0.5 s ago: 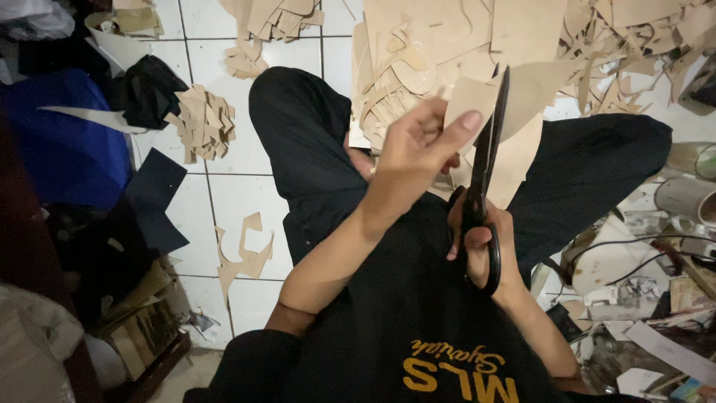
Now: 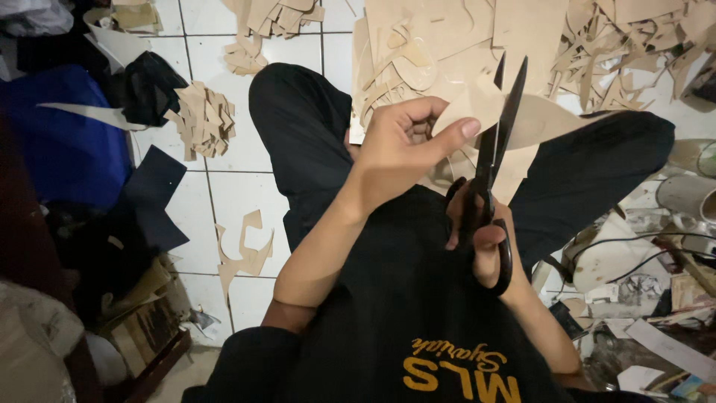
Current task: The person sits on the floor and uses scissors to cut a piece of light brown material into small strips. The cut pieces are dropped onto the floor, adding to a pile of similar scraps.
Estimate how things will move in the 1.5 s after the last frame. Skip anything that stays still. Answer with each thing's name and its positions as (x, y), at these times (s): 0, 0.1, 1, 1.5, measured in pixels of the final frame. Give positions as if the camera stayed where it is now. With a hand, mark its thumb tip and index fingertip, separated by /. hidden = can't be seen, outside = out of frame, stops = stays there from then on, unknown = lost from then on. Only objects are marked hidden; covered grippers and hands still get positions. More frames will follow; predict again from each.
large black scissors: (487, 175) (486, 175) (480, 188) (475, 175)
rounded light brown material piece: (470, 110) (468, 108) (464, 86) (479, 76)
left hand: (466, 124)/(461, 131) (471, 123)/(464, 130) (460, 82)/(448, 96) (472, 110)/(465, 80)
right hand: (501, 237)/(445, 223) (501, 236)/(444, 229) (493, 246)/(462, 263) (472, 234)/(445, 228)

